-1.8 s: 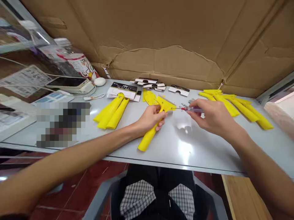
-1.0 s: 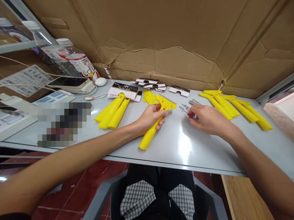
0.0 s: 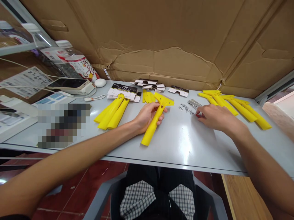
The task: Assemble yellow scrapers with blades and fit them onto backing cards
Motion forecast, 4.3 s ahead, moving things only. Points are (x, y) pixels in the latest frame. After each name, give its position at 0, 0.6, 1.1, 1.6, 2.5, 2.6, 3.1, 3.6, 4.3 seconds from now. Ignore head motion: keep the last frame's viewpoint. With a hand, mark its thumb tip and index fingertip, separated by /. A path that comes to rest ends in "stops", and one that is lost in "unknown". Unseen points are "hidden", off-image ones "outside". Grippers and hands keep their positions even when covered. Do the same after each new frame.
yellow plastic scraper: (155, 119) (156, 118) (156, 118) (156, 119) (158, 125) (158, 125) (160, 128) (160, 128) (158, 126)
thin metal scraper blade: hidden hidden hidden hidden (185, 108) (182, 108) (176, 107) (176, 108) hidden
left hand: (161, 105)/(164, 107) (170, 107)/(163, 105) (170, 107)/(165, 105) (172, 109)/(165, 106) (174, 116)/(170, 112) (175, 117)/(170, 113) (176, 120)/(172, 115) (177, 121)/(172, 115) (175, 117)/(170, 113)
right hand: (201, 117)/(199, 116) (204, 116)/(201, 119) (203, 115)/(200, 118) (197, 111)/(193, 113) (187, 109)/(185, 111) (183, 112)/(181, 114) (179, 114)/(177, 117) (179, 115)/(178, 118) (179, 115)/(175, 115)

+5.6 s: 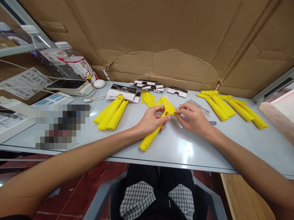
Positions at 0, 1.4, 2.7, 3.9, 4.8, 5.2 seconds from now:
yellow plastic scraper: (158, 126) (156, 116) (155, 115) (161, 127) (161, 131) (161, 131)
thin metal scraper blade: hidden hidden (173, 102) (178, 108) (177, 110) (177, 110)
left hand: (173, 118)/(170, 114) (164, 114)/(169, 108) (165, 114)/(171, 108) (172, 117)/(170, 111) (176, 122)/(174, 115) (177, 121)/(174, 116)
right hand: (178, 115)/(175, 116) (194, 109)/(191, 112) (192, 110)/(190, 112) (186, 108)/(183, 111) (179, 113)/(175, 116) (178, 113)/(174, 116)

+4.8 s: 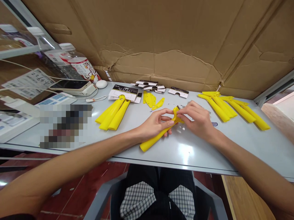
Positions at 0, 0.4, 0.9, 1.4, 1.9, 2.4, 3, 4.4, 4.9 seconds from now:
yellow plastic scraper: (162, 131) (162, 131) (161, 126) (159, 123) (159, 123) (160, 124) (161, 126) stops
small red and clear screwdriver: (213, 124) (213, 124) (213, 124) (213, 124) (202, 122) (200, 113) (190, 109) (194, 111) (190, 108)
thin metal scraper blade: (178, 111) (178, 111) (175, 107) (172, 103) (172, 103) (173, 104) (175, 105) hidden hidden
left hand: (177, 122)/(175, 116) (178, 122)/(175, 116) (172, 115)/(170, 111) (168, 111)/(167, 107) (169, 111)/(168, 107) (171, 113)/(168, 108) (173, 114)/(169, 110) stops
right hand: (180, 113)/(176, 116) (179, 114)/(175, 117) (184, 111)/(182, 113) (201, 128)/(200, 120) (203, 123)/(201, 124) (198, 116)/(197, 116) (188, 110)/(184, 109) (190, 110)/(184, 115) (189, 111)/(186, 113)

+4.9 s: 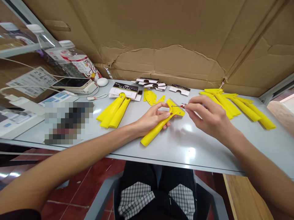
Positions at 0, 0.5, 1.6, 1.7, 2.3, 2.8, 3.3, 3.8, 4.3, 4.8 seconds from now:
right hand: (190, 109)/(186, 111) (191, 109)/(190, 108) (189, 107)/(193, 104) (190, 108)/(192, 106) (190, 108)/(193, 104) (189, 106)/(193, 107) (193, 110)/(187, 113) (192, 107)/(190, 106) (190, 109)/(188, 109) (190, 109)/(190, 108)

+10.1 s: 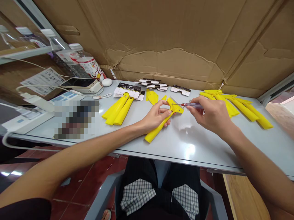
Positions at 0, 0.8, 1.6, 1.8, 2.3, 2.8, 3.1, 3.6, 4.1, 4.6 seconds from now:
yellow plastic scraper: (163, 122) (163, 122) (163, 122) (163, 122) (163, 122) (163, 122) (163, 121) (163, 121) (161, 115) (167, 118)
small red and clear screwdriver: (190, 105) (190, 105) (190, 106) (189, 107) (190, 105) (190, 106) (190, 106) (190, 109) (201, 107) (201, 111)
thin metal scraper blade: hidden hidden hidden hidden (177, 104) (176, 103) (177, 103) (176, 102) (172, 95) (169, 96)
left hand: (175, 110)/(169, 107) (175, 110)/(168, 107) (174, 111)/(170, 108) (173, 111)/(170, 107) (173, 111)/(170, 108) (174, 111)/(169, 108) (174, 111)/(169, 106) (174, 111)/(169, 107) (170, 104)/(168, 100) (171, 107)/(164, 99)
right hand: (188, 106)/(191, 106) (187, 107)/(190, 105) (189, 106)/(189, 107) (187, 108)/(186, 109) (188, 107)/(187, 105) (188, 104)/(190, 107) (189, 108)/(186, 105) (189, 111)/(184, 106) (203, 111)/(199, 110) (199, 115)/(198, 113)

